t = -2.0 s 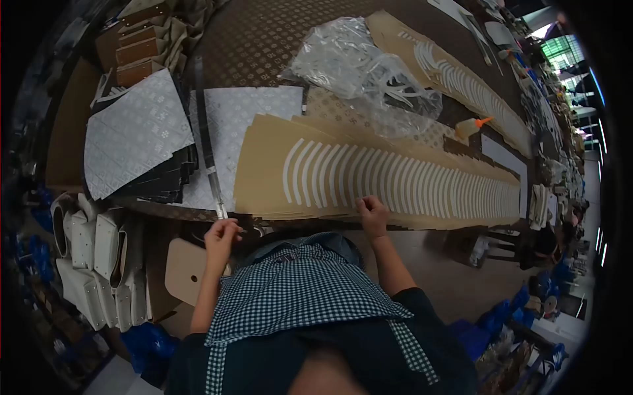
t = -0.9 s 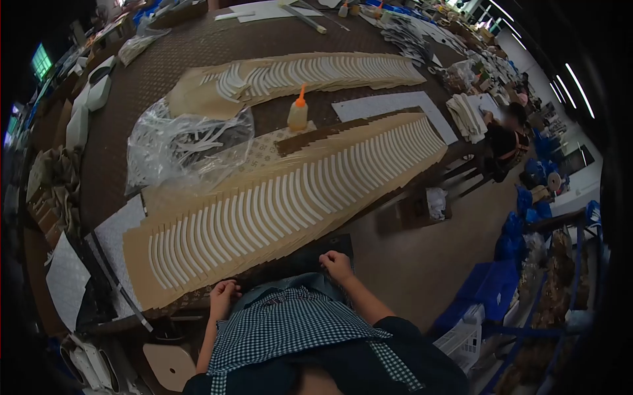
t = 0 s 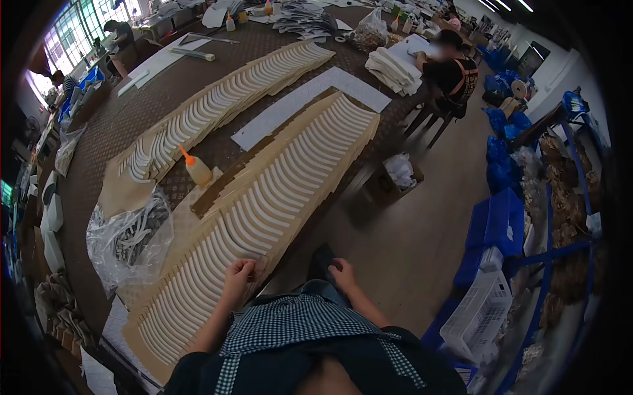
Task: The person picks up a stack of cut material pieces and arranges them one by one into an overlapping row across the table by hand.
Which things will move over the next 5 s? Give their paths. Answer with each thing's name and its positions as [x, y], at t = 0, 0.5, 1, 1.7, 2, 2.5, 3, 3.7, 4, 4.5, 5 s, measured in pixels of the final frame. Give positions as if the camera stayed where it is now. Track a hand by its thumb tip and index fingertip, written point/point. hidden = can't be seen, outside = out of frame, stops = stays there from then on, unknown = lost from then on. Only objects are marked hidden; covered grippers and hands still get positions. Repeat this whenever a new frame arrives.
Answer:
batch of tan pieces with white curved strips: [321, 146] [321, 146] [321, 146] [326, 140] [325, 142] [325, 137] [305, 77] [291, 58] stops
batch of tan pieces with white curved strips: [257, 212] [257, 212] [257, 212] [257, 212] [257, 212] [257, 212] [257, 212] [257, 212] [257, 212] [257, 212] [275, 197]
left hand: [251, 262]/[256, 266] [315, 219]/[318, 222] [328, 174]/[331, 178] [341, 170]/[343, 170] [337, 166]/[340, 166] [334, 159]/[333, 159] [306, 54]/[302, 55] [316, 96]/[316, 100] [325, 193]/[331, 197] [313, 206]/[315, 208] [303, 205]/[304, 202]
right hand: [329, 267]/[333, 259] [391, 180]/[392, 177] [375, 137]/[376, 137] [362, 120]/[358, 125] [362, 125]/[358, 127] [357, 114]/[351, 115] [340, 42]/[335, 43] [355, 87]/[353, 89] [351, 99]/[349, 102] [345, 171]/[343, 180] [345, 184]/[330, 190]

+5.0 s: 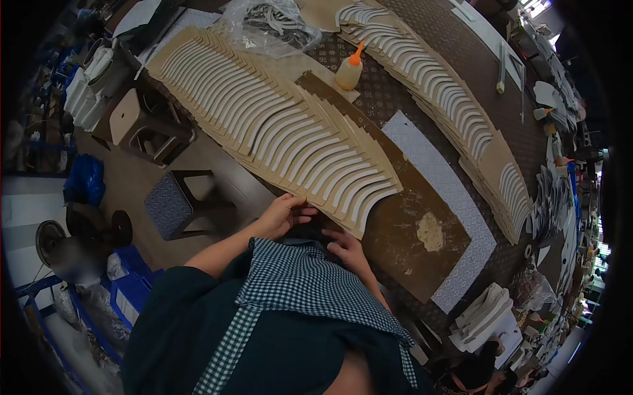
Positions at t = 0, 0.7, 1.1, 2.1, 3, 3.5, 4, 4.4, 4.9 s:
batch of tan pieces with white curved strips: [326, 166] [321, 162] [331, 158] [469, 124] stops
left hand: [302, 197]/[308, 199] [260, 161]/[272, 168] [269, 155]/[282, 157] [457, 146]/[447, 150] [271, 230]/[270, 231] [285, 221]/[284, 220] [248, 174]/[247, 173] [234, 146]/[238, 148] [211, 119]/[221, 125]
right hand: [329, 251]/[328, 232] [323, 202]/[328, 195] [352, 195]/[348, 187] [487, 196]/[484, 193] [498, 191]/[500, 184] [498, 200]/[501, 196] [391, 229]/[389, 232] [310, 196]/[307, 198] [235, 139]/[243, 136]

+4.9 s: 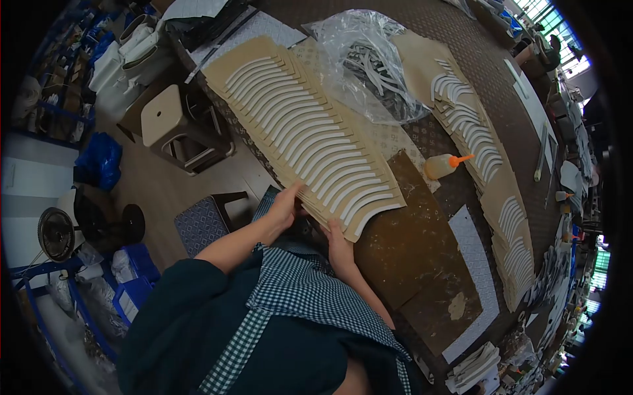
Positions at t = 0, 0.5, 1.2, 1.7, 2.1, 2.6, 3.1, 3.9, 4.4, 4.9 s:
batch of tan pieces with white curved strips: [336, 173] [336, 172] [372, 213] [484, 233] [511, 163] [488, 160] stops
left hand: [300, 182]/[307, 188] [286, 153]/[292, 156] [355, 202]/[358, 191] [509, 228]/[506, 228] [528, 171]/[524, 174] [372, 205]/[370, 208] [255, 139]/[254, 142] [238, 104]/[245, 111] [226, 87]/[230, 94] [232, 91]/[238, 97]
right hand: [333, 219]/[334, 211] [329, 210]/[332, 203] [412, 267]/[413, 253] [515, 294]/[520, 284] [529, 229]/[529, 219] [455, 269]/[453, 264] [356, 200]/[351, 198] [260, 128]/[271, 125] [258, 113]/[267, 113] [263, 110]/[267, 108]

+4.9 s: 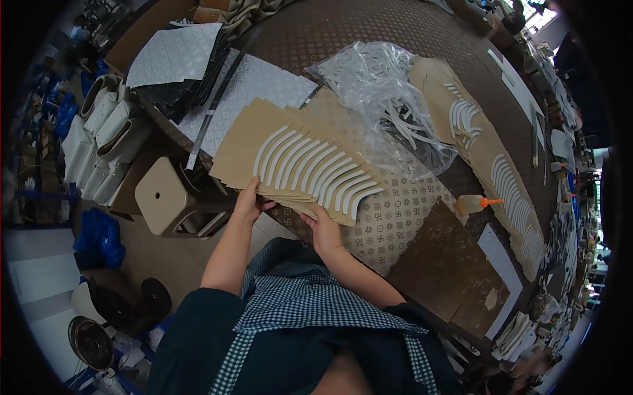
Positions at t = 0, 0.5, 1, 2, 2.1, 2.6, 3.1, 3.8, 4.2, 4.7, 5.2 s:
batch of tan pieces with white curved strips: [295, 164] [307, 170] [465, 98] [455, 113] stops
left hand: [258, 177]/[264, 178] [267, 159]/[271, 153] [497, 87]/[495, 85] [379, 225]/[375, 228] [385, 240]/[382, 242] [345, 267]/[343, 263] [340, 265]/[339, 262] [280, 188]/[283, 189] [350, 187]/[350, 188] [365, 204]/[368, 187] [364, 201]/[369, 185]
right hand: [315, 206]/[314, 198] [372, 203]/[362, 192] [541, 172]/[532, 162] [470, 260]/[468, 261] [471, 245]/[468, 249] [535, 368]/[523, 367] [507, 391]/[493, 389] [353, 220]/[354, 225] [369, 252]/[370, 256] [453, 287]/[446, 280] outside

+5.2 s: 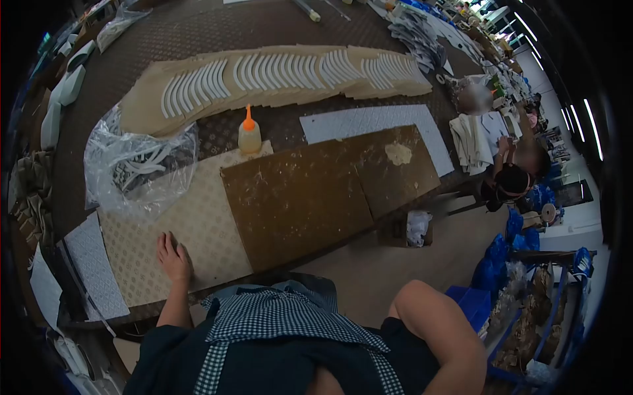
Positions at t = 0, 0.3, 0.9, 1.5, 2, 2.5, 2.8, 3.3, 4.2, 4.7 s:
stack of plain tan pieces with white backs: [477, 140] [477, 140] [477, 140] [477, 140] [477, 140] [477, 140] [479, 138] [463, 149] [394, 169] [389, 171]
left hand: [178, 246]/[167, 234] [176, 244]/[169, 232] [326, 206]/[318, 193] [325, 207]/[320, 194] [353, 187]/[347, 179] [392, 186]/[387, 181] [392, 184]/[389, 179] [456, 158]/[456, 132] [396, 172]/[389, 172] [391, 171]/[384, 174]
right hand: outside outside [501, 382]/[487, 385] [517, 244]/[510, 234] [484, 166]/[490, 154] [480, 162]/[484, 146] [489, 152]/[491, 145] [492, 144]/[490, 138] [420, 161]/[413, 168] [409, 172]/[405, 175]

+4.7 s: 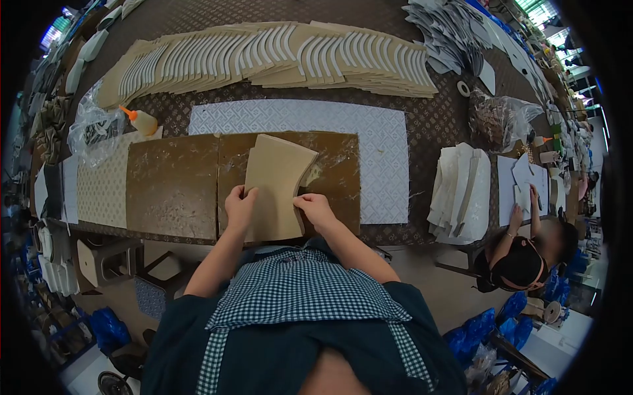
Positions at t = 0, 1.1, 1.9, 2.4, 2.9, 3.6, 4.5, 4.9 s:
stack of plain tan pieces with white backs: [277, 188] [316, 180] [313, 186] [311, 185] [312, 185] [310, 184] [302, 184] [301, 184]
left hand: [255, 190]/[251, 190] [295, 181]/[291, 176] [292, 189]/[286, 185] [290, 187]/[285, 185] [287, 185]/[282, 183] [286, 185]/[282, 181] [277, 186]/[273, 183] [275, 185]/[273, 182]
right hand: [294, 200]/[292, 202] [351, 187]/[354, 190] [341, 189]/[341, 191] [335, 192]/[337, 199] [340, 192]/[342, 196] [338, 191]/[342, 196] [327, 189]/[327, 192] [329, 188]/[332, 192]

